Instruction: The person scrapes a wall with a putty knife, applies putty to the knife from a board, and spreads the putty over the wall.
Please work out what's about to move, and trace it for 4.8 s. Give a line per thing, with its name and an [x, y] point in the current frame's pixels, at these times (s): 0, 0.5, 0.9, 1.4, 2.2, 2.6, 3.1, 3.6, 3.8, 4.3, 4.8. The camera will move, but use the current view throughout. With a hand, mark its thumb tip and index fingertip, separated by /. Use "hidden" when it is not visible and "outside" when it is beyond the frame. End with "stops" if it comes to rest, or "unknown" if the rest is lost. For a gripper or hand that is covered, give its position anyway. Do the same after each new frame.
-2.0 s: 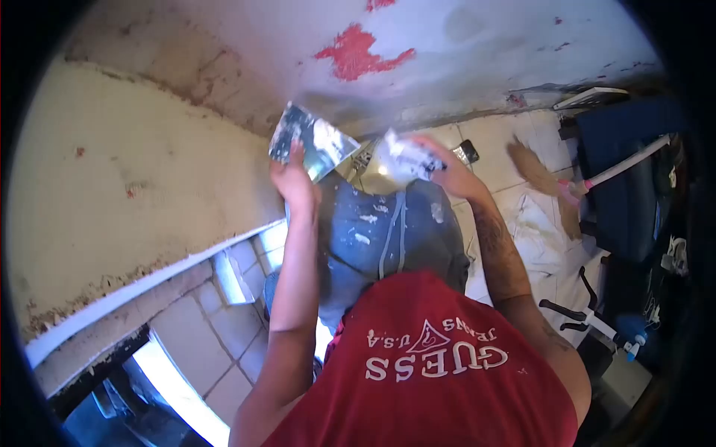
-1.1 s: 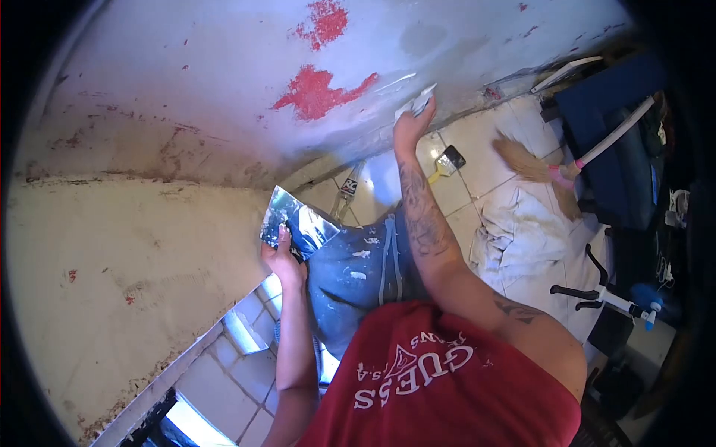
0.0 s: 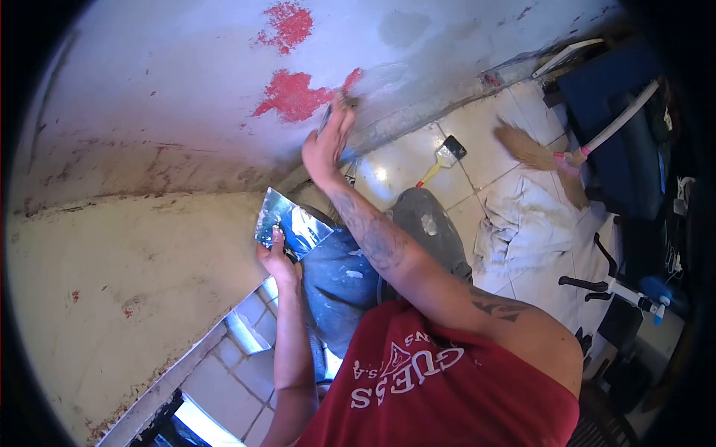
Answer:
putty-smeared scraper blade: [330, 113] [393, 82] [322, 119] [311, 132] [311, 126] [391, 79] [393, 106] [308, 135] [391, 103] [330, 130] [339, 104]
right hand: [323, 132]/[340, 101] [380, 96]/[403, 74] [315, 138]/[328, 103] [305, 153]/[322, 122] [306, 148]/[318, 109] [382, 87]/[403, 68] [383, 118]/[405, 95] [304, 155]/[317, 120] [379, 117]/[401, 94] [323, 150]/[340, 117] [329, 119]/[347, 87]

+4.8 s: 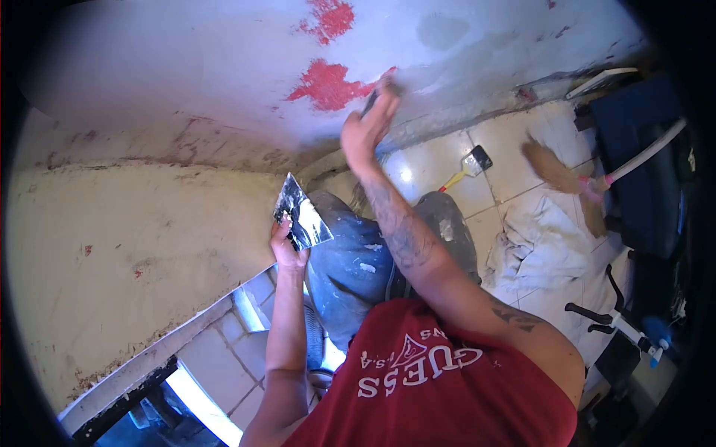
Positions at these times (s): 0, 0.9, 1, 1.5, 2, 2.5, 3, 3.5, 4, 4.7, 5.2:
wide shiny metal putty plate: [300, 215] [326, 289] [324, 294] [340, 291] [372, 270] [405, 226] [399, 213] [392, 212] [391, 202] [380, 197] [350, 183]
putty-smeared scraper blade: [373, 99] [373, 336] [391, 327] [366, 361] [372, 344] [438, 294] [455, 251] [469, 264] [412, 286] [442, 263] [458, 270]
left hand: [286, 217]/[291, 201] [314, 282]/[318, 268] [308, 290]/[314, 272] [328, 284]/[334, 282] [366, 261]/[361, 259] [403, 217]/[406, 212] [391, 201]/[397, 195] [387, 200]/[393, 196] [385, 190]/[382, 190] [371, 190]/[372, 189] [343, 172]/[350, 163]
right hand: [361, 113]/[383, 83] [373, 338]/[354, 331] [396, 333]/[369, 321] [390, 373]/[350, 359] [406, 364]/[368, 346] [441, 307]/[435, 284] [464, 276]/[452, 241] [478, 286]/[464, 252] [437, 307]/[402, 279] [448, 283]/[432, 248] [463, 283]/[463, 245]

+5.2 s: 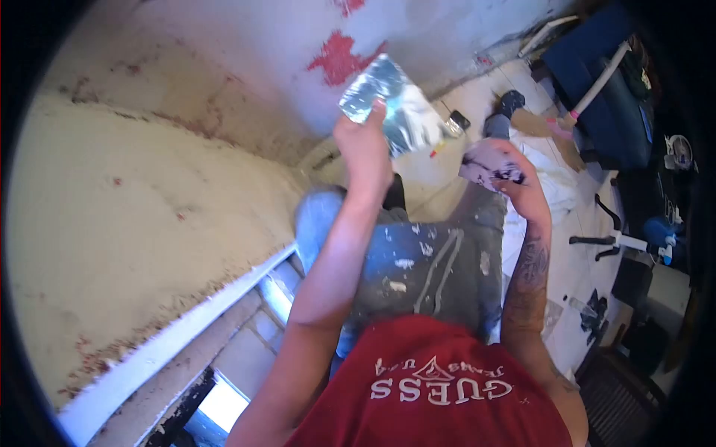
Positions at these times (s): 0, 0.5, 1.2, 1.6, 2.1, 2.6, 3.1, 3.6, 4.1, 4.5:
wide shiny metal putty plate: [394, 106] [497, 127] [491, 122] [488, 118] [485, 117] [481, 111] [487, 116] stops
putty-smeared scraper blade: [491, 167] [389, 62] [380, 57] [385, 72] [333, 83] [414, 56] [365, 79] [390, 58] [405, 58] [330, 86]
left hand: [388, 97]/[391, 92] [489, 117]/[493, 117] [492, 112]/[498, 117] [491, 110]/[497, 109] [486, 109]/[493, 112] [483, 103]/[489, 102] [485, 108]/[491, 108] [490, 114]/[491, 112] [487, 105]/[492, 108] [486, 107]/[491, 108]
right hand: [497, 180]/[489, 142] [376, 73]/[393, 55] [370, 69]/[385, 46] [375, 81]/[395, 64] [327, 98]/[344, 68] [408, 62]/[422, 50] [356, 90]/[377, 68] [381, 64]/[401, 48] [397, 62]/[416, 50] [331, 99]/[345, 71]

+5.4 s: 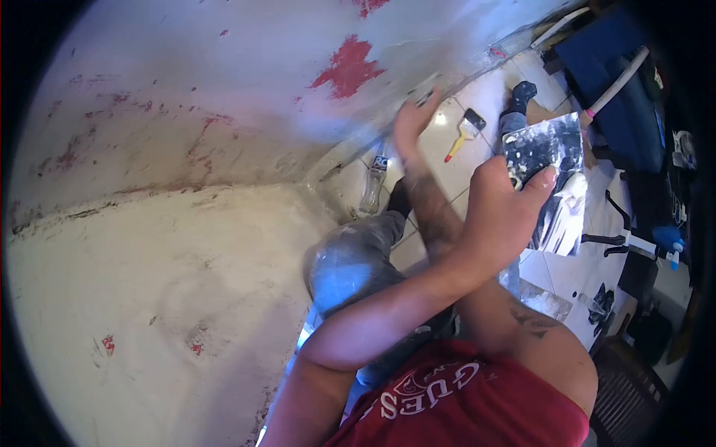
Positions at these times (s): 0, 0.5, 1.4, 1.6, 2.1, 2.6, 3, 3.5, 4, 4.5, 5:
wide shiny metal putty plate: [547, 182] [536, 157] [522, 144] [502, 141] [473, 133] [582, 160] [578, 155] [580, 164] [587, 178] [558, 150] [536, 141]
putty-smeared scraper blade: [421, 93] [327, 124] [514, 200] [551, 191] [498, 193] [416, 156] [379, 86] [342, 129] [380, 85] [334, 133] [622, 187]
left hand: [549, 171]/[550, 172] [534, 148]/[534, 140] [514, 130]/[515, 119] [500, 129]/[491, 127] [473, 129]/[460, 126] [569, 187]/[556, 169] [570, 187]/[560, 165] [569, 197]/[558, 179] [576, 208]/[563, 191] [555, 174]/[538, 162] [526, 135]/[523, 115]
right hand: [411, 97]/[433, 86] [326, 143]/[334, 102] [510, 207]/[508, 178] [547, 208]/[547, 169] [509, 214]/[494, 181] [425, 164]/[427, 134] [371, 101]/[390, 75] [335, 146]/[356, 106] [368, 96]/[388, 73] [330, 154]/[347, 104] [601, 231]/[639, 171]

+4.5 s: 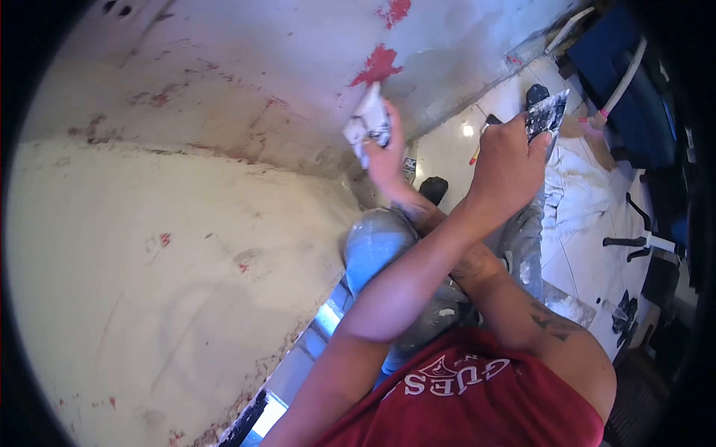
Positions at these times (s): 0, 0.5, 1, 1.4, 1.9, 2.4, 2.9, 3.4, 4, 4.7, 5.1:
wide shiny metal putty plate: [545, 118] [524, 111] [511, 111] [494, 114] [556, 115] [531, 110] [543, 126] [546, 127] [548, 132] [536, 121] [532, 118]
putty-smeared scraper blade: [368, 123] [607, 143] [547, 168] [533, 160] [438, 142] [357, 103] [398, 102] [403, 113] [351, 122] [350, 122] [591, 138]
left hand: [544, 137]/[532, 132] [514, 106]/[510, 92] [500, 100]/[500, 95] [492, 110]/[485, 108] [551, 136]/[539, 128] [534, 115]/[526, 114] [545, 130]/[538, 130] [547, 130]/[538, 133] [549, 138]/[542, 139] [536, 123]/[529, 121] [529, 112]/[528, 102]
right hand: [365, 141]/[379, 100] [597, 185]/[621, 128] [557, 178]/[545, 140] [553, 184]/[529, 146] [446, 146]/[447, 120] [345, 120]/[367, 95] [395, 106]/[409, 87] [401, 119]/[417, 96] [353, 138]/[363, 106] [352, 135]/[355, 104] [584, 171]/[597, 130]

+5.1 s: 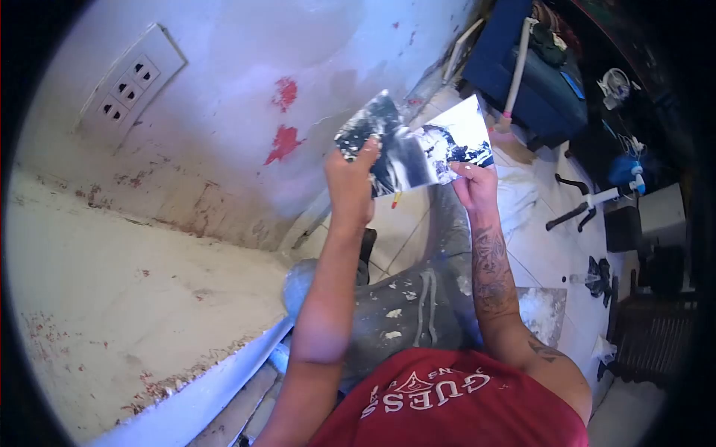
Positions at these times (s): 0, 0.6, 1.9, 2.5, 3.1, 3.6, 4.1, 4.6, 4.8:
wide shiny metal putty plate: [383, 145] [379, 153] [415, 135] [431, 150] [422, 148] [423, 147] [428, 151] [420, 146] [425, 149]
putty-smeared scraper blade: [454, 137] [433, 166] [309, 150] [324, 144] [327, 161] [264, 211] [318, 151] [317, 200] [344, 139]
left hand: [378, 142]/[378, 135] [373, 146]/[373, 146] [415, 160]/[406, 145] [430, 172]/[423, 159] [420, 168]/[416, 160] [422, 166]/[417, 163] [427, 169]/[422, 166] [419, 166]/[414, 162] [425, 167]/[420, 163]
right hand: [455, 166]/[460, 129] [448, 189]/[432, 163] [307, 166]/[310, 137] [319, 156]/[327, 132] [323, 173]/[331, 150] [269, 221]/[263, 194] [311, 162]/[326, 140] [314, 201]/[313, 178] [340, 147]/[351, 131]

